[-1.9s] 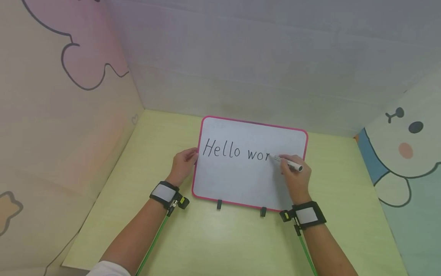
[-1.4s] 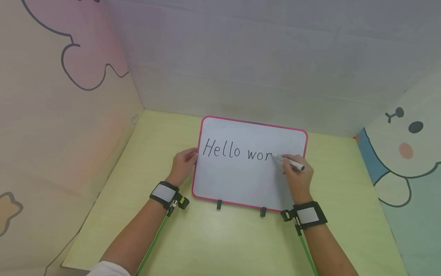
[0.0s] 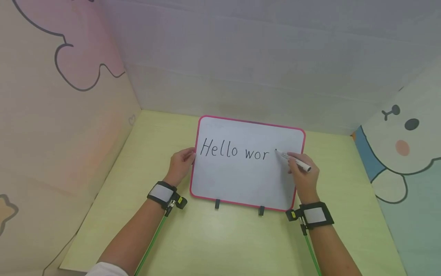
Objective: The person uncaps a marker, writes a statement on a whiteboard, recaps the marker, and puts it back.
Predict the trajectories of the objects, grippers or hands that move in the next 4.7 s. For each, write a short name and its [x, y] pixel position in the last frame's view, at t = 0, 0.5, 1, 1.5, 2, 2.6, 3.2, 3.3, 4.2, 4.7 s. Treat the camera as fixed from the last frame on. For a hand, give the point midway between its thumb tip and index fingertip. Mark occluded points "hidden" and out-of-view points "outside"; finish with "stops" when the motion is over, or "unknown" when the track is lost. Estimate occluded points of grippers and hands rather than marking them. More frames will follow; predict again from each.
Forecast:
white marker with black tip: [294, 159] [293, 159] [292, 161] [292, 164] [292, 165] [295, 165] [303, 164] [304, 165] [301, 164] [299, 163]
right hand: [288, 156] [288, 155] [287, 158] [286, 161] [286, 162] [289, 162] [298, 160] [299, 161] [296, 160] [294, 160]

